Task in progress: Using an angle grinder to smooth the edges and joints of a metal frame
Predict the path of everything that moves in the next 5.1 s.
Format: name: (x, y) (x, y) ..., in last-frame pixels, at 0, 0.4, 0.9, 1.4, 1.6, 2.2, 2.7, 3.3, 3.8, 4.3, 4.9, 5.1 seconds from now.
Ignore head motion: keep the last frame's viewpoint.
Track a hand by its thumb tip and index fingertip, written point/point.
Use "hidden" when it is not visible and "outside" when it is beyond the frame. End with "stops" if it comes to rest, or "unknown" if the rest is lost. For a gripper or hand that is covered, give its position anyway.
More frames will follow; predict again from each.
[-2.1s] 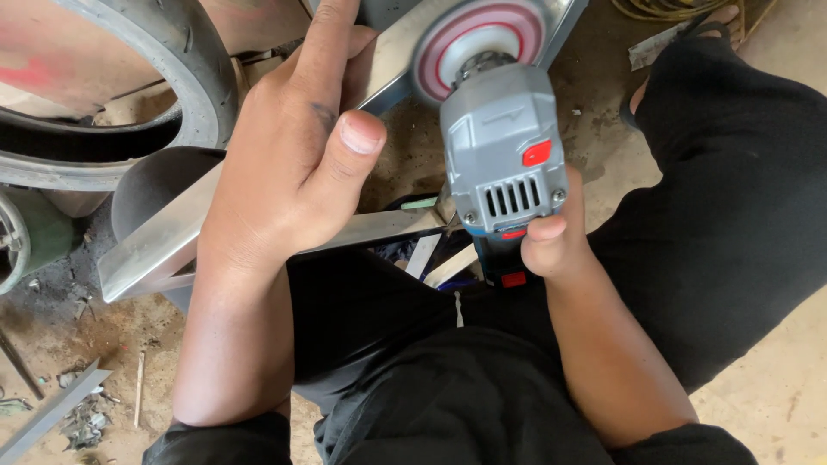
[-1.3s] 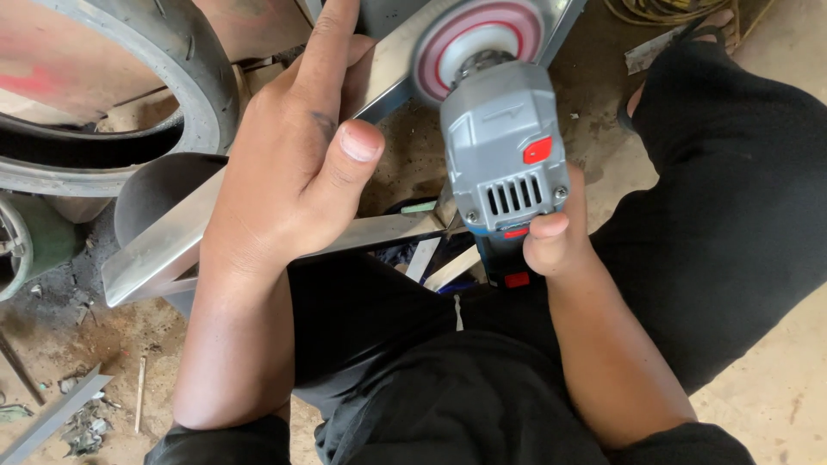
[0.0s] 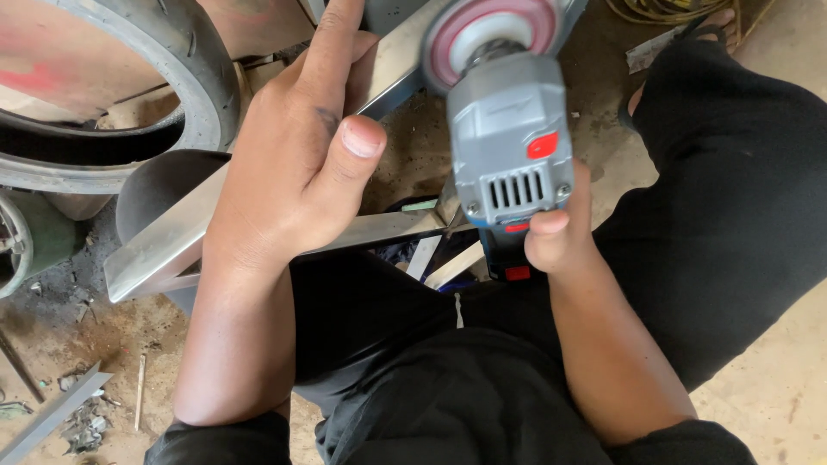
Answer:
grey and blue cordless angle grinder: (512, 154) (558, 129) (523, 149) (557, 134) (532, 144) (589, 114) (586, 117) (584, 116) (582, 113) (621, 95) (557, 128) (584, 115)
left hand: (368, 129)/outside (373, 129)/outside (375, 131)/outside (376, 133)/outside (376, 136)/outside (378, 139)/outside (379, 140)/outside stops
right hand: (553, 222)/(507, 187) (603, 190)/(516, 135) (568, 213)/(512, 154) (599, 194)/(526, 123) (576, 209)/(516, 143) (632, 172)/(539, 109) (636, 168)/(543, 103) (634, 169)/(539, 107) (623, 175)/(540, 112) (666, 146)/(566, 94) (596, 192)/(534, 145) (621, 175)/(538, 120)

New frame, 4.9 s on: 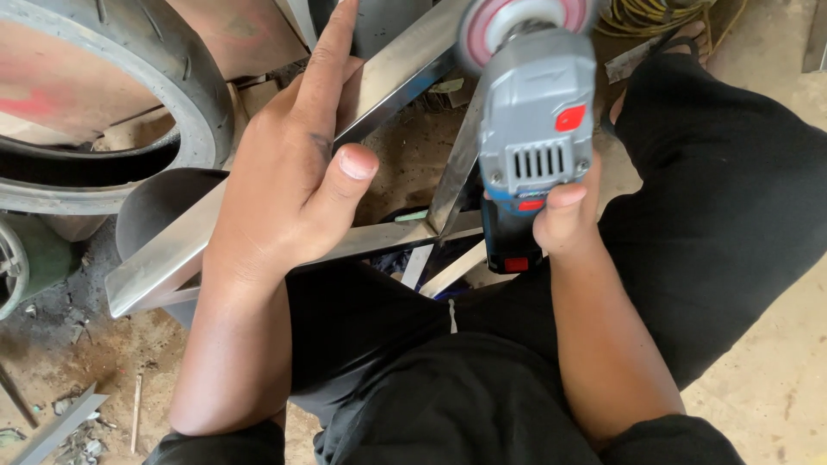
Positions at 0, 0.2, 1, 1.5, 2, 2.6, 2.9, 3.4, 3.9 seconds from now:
grey and blue cordless angle grinder: (534, 137) (557, 124) (551, 130) (556, 127) (525, 153) (548, 143) (524, 151) (569, 127) (583, 120)
right hand: (570, 195)/(515, 153) (590, 178)/(517, 129) (583, 188)/(516, 123) (593, 182)/(522, 121) (567, 212)/(511, 151) (587, 198)/(526, 120) (565, 206)/(516, 150) (611, 173)/(530, 124) (631, 160)/(542, 111)

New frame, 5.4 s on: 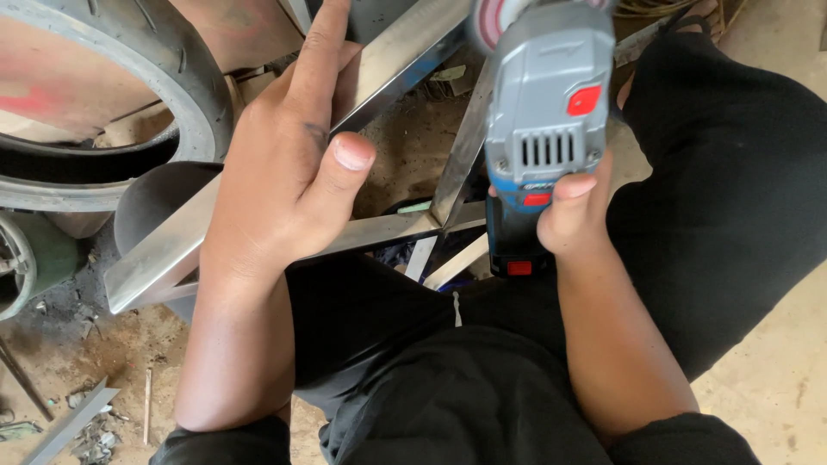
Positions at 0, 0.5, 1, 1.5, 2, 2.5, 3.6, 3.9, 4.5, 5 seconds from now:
grey and blue cordless angle grinder: (543, 129) (543, 130) (526, 139) (505, 151) (507, 152) (546, 132) (764, 46) (708, 53) (660, 67) (709, 54)
triangular steel tube frame: (364, 88) (364, 87) (362, 87) (363, 88) (361, 87) (364, 89) (385, 63) stops
left hand: (355, 148)/outside (357, 147)/outside (352, 148)/outside (354, 146)/outside (356, 149)/outside (357, 149)/outside (435, 128)/(374, 6) (547, 147)/(509, 29) (585, 220)/(548, 168) (579, 217)/(552, 129)
right hand: (578, 190)/(503, 153) (575, 192)/(504, 150) (562, 200)/(509, 171) (546, 215)/(512, 195) (544, 218)/(506, 192) (579, 195)/(514, 135) outside/(666, 43) (786, 109)/(616, 71) (703, 145)/(607, 70) (578, 147)/(607, 65)

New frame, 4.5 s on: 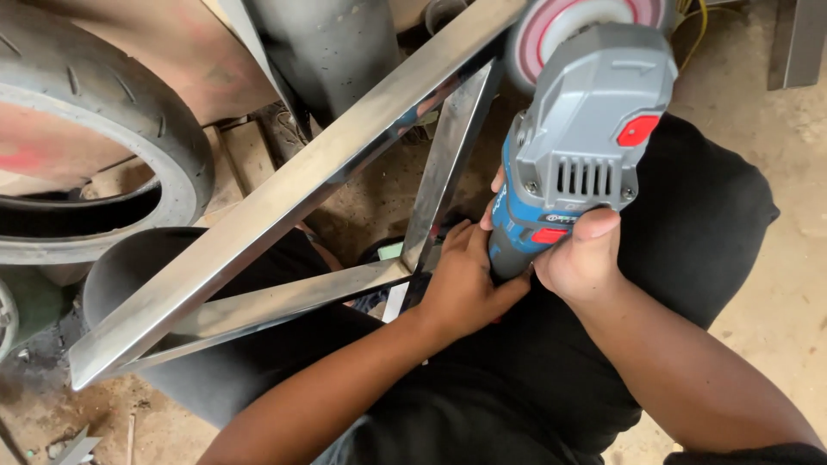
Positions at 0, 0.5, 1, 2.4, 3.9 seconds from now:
grey and blue cordless angle grinder: (576, 152) (618, 142) (586, 154) (537, 158) (543, 151)
left hand: (532, 278)/(498, 227) (528, 273)/(496, 196) (451, 289)/(443, 243) (309, 136)/(261, 210) (311, 139)/(273, 213)
right hand: (592, 244)/(524, 161) (503, 228)/(524, 156) (500, 226)/(515, 230) (473, 228)/(487, 213) (476, 221)/(492, 201)

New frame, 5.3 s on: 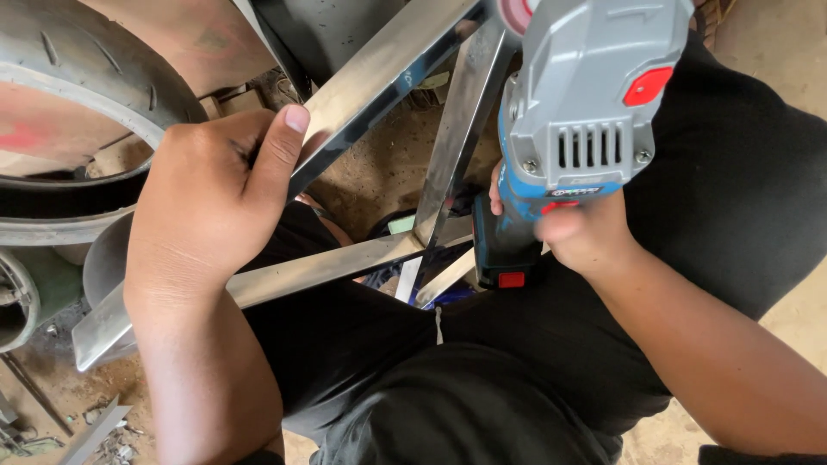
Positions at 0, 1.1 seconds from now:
grey and blue cordless angle grinder: (571, 137) (555, 134)
right hand: (547, 226)/(512, 181) (592, 182)/(499, 160)

